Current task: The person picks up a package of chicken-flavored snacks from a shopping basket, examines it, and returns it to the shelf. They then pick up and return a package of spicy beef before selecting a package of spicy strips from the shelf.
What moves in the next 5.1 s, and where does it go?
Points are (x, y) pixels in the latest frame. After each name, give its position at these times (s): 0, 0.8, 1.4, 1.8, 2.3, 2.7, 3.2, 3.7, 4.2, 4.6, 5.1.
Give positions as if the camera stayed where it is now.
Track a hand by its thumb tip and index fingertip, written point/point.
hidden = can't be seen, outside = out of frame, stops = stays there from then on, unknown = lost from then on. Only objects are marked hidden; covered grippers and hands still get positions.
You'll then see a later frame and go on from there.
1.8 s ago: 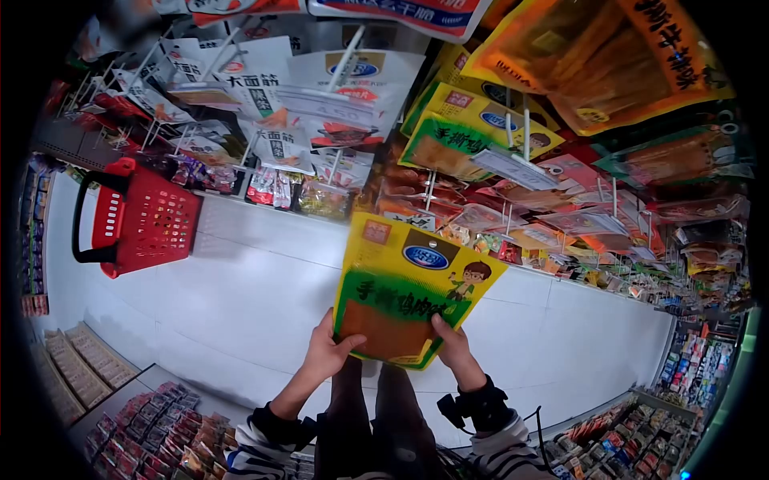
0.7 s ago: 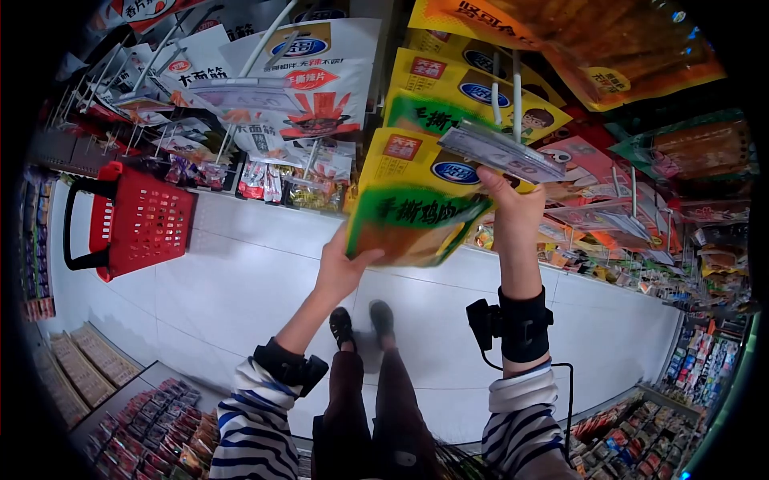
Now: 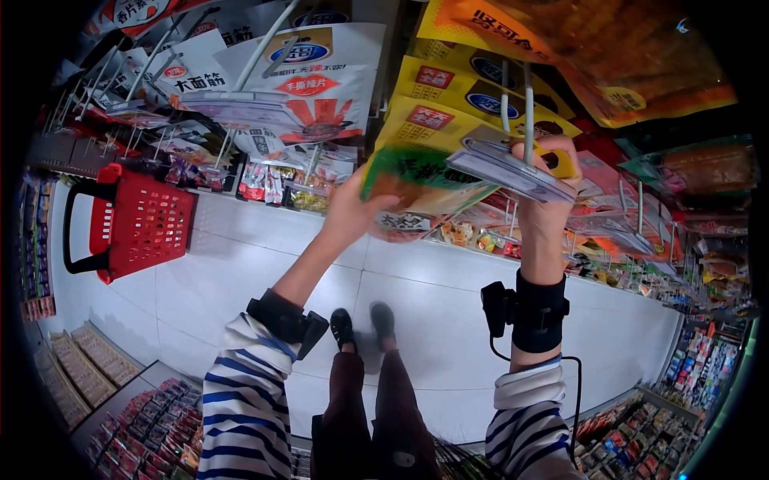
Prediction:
yellow-green chicken-flavored snack packet: (442, 158) (446, 149) (458, 153) (462, 147) (458, 137) (451, 132) (452, 142) (472, 130) stops
left hand: (393, 197)/(386, 178) (403, 188)/(398, 167) (399, 154)/(398, 127) (402, 123)/(407, 121) (408, 119)/(412, 110) (375, 157)/(378, 145) (365, 243)/(362, 227) (310, 324)/(303, 317) (265, 381)/(261, 365) (201, 323)/(203, 299) (177, 153)/(196, 135)
right hand: (512, 151)/(529, 145) (494, 167)/(498, 159) (472, 192)/(479, 177) (469, 192)/(475, 176) (473, 181)/(475, 167) (471, 179)/(474, 174) (478, 194)/(478, 183) (445, 307)/(447, 289) (475, 370)/(464, 353) (454, 349)/(434, 325) (351, 95)/(354, 83)

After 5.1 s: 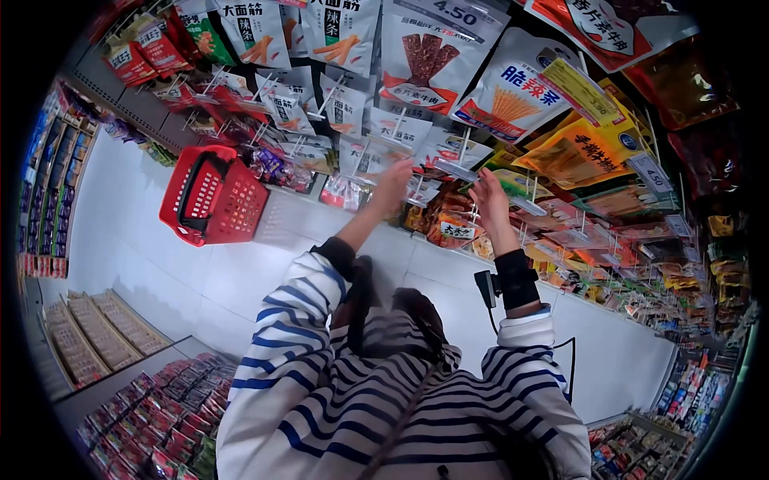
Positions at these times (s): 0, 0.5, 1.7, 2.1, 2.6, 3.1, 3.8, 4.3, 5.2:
left hand: (410, 172)/(413, 166) (421, 152)/(418, 138) (428, 120)/(435, 126) (430, 121)/(434, 121) (433, 125)/(438, 126) (445, 132)/(442, 125) (438, 122)/(436, 116) (428, 142)/(431, 136) (441, 120)/(443, 124)
right hand: (491, 177)/(485, 169) (485, 163)/(488, 156) (488, 159)/(489, 152) (473, 152)/(476, 149) (470, 154)/(471, 151) (469, 156)/(469, 154) (470, 156)/(471, 155) (469, 155)/(470, 156) (467, 153)/(478, 145)

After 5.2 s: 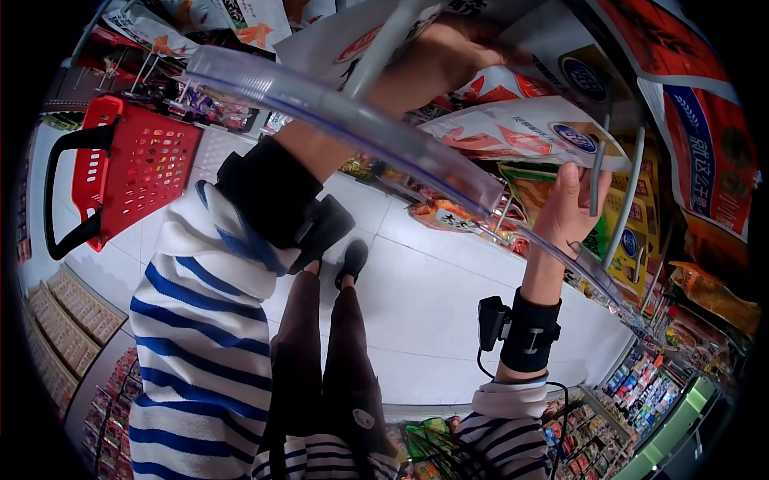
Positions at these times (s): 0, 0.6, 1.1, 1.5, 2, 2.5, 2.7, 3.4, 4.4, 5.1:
white spicy strips packet with red label and blue logo: (524, 137) (530, 128) (531, 144) (531, 144) (529, 140) (534, 124) (534, 124) (501, 118) stops
left hand: (524, 51)/(519, 59) (483, 70)/(491, 59) (526, 58)/(517, 77) (518, 58)/(523, 50) (476, 73)/(487, 66) (491, 102)/(480, 82) (487, 98)/(476, 79) (444, 189)/(430, 123) (160, 442)/(137, 423) (106, 439)/(99, 423)
right hand: (574, 163)/(594, 147) (569, 175)/(571, 163) (568, 189)/(571, 184) (565, 192)/(568, 182) (565, 190)/(572, 179) (574, 163)/(577, 154) (574, 161)/(576, 151) (550, 210)/(541, 180) (250, 458)/(228, 428) (100, 434)/(96, 422)

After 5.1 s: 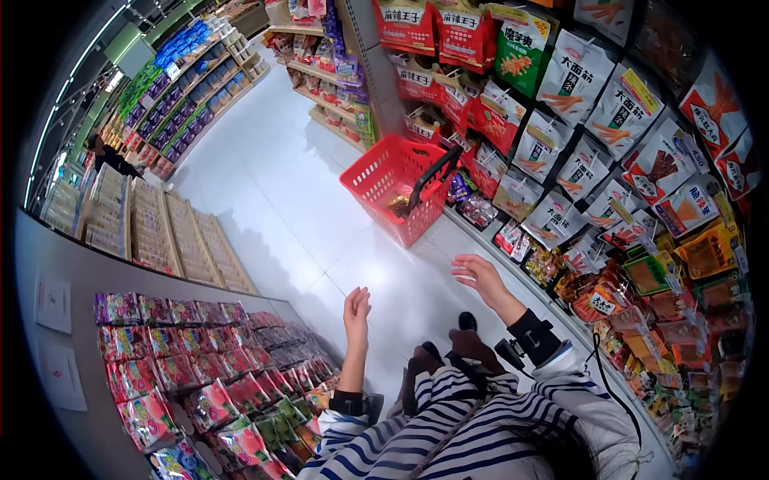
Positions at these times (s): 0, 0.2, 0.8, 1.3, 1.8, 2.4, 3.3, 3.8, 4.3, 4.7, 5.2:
left hand: (364, 299)/(358, 289) (361, 279)/(357, 271) (348, 185)/(346, 182) (331, 130)/(333, 130) (326, 127)/(332, 129) (322, 125)/(329, 126) (356, 146)/(359, 148) (380, 161)/(381, 164) (395, 184)/(392, 183) (399, 195)/(396, 193) (398, 204)/(398, 201)
right hand: (468, 262)/(459, 259) (457, 244)/(450, 241) (434, 173)/(427, 175) (421, 137)/(416, 137) (389, 147)/(386, 146) (389, 163)/(388, 163) (383, 149)/(381, 149) (407, 164)/(405, 164) (420, 169)/(419, 171) (421, 179)/(421, 181) (425, 186)/(425, 187)

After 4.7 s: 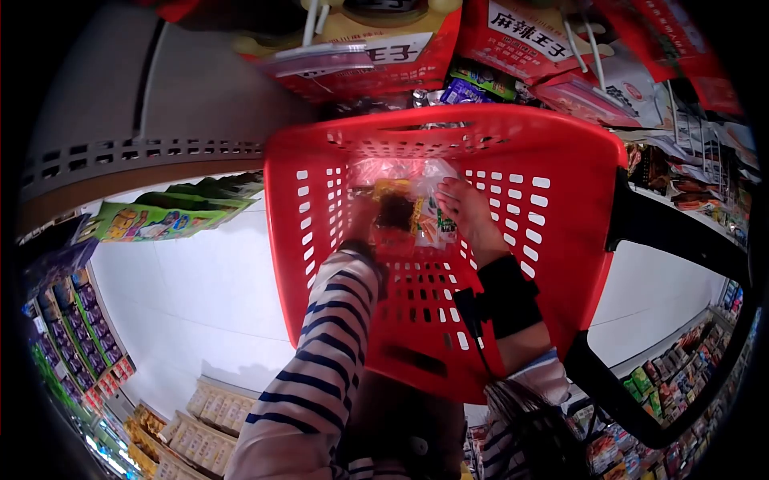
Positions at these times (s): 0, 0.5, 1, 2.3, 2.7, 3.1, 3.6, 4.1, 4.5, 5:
red-yellow spicy beef packet: (394, 211) (397, 212) (381, 202) hidden hidden hidden hidden hidden hidden hidden
left hand: (383, 204)/(368, 199) (382, 208)/(375, 201) (386, 208)/(384, 211) unknown
right hand: (452, 183)/(445, 180) (462, 185)/(456, 183) (450, 200)/(440, 195) unknown

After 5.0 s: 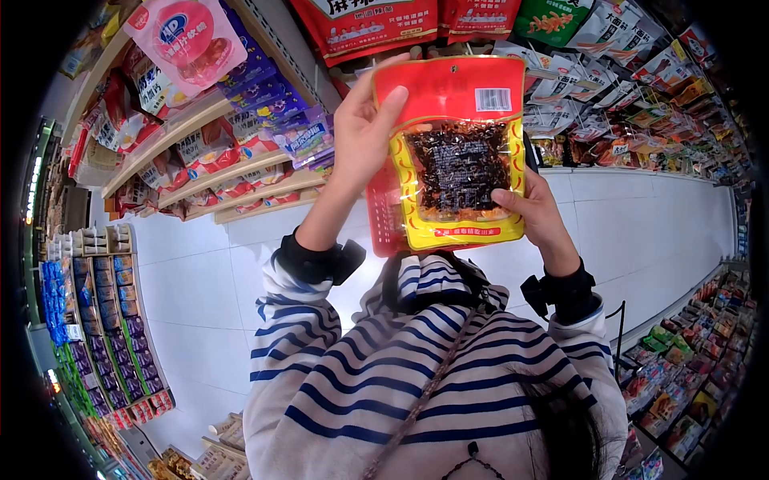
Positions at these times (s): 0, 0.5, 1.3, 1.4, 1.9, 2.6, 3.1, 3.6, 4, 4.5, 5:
red-yellow spicy beef packet: (457, 155) (463, 159) (665, 231) (679, 240) (699, 250) (719, 217) (730, 231) (734, 220) (739, 200) (745, 190) (747, 197)
left hand: (406, 90)/(404, 58) (445, 168)/(440, 146) (650, 238)/(649, 227) (661, 250)/(661, 238) (689, 248)/(688, 243) (715, 212)/(714, 209) (727, 225)/(726, 224) (732, 215)/(731, 212) (736, 195)/(735, 191) (747, 193)/(749, 202) (747, 200)/(749, 206)
right hand: (495, 193)/(491, 165) (488, 202)/(488, 176) (666, 265)/(664, 248) (678, 271)/(677, 257) (698, 273)/(697, 263) (719, 233)/(718, 227) (729, 244)/(728, 239) (733, 231)/(732, 226) (742, 212)/(739, 206) (745, 200)/(743, 194) (748, 204)/(747, 201)

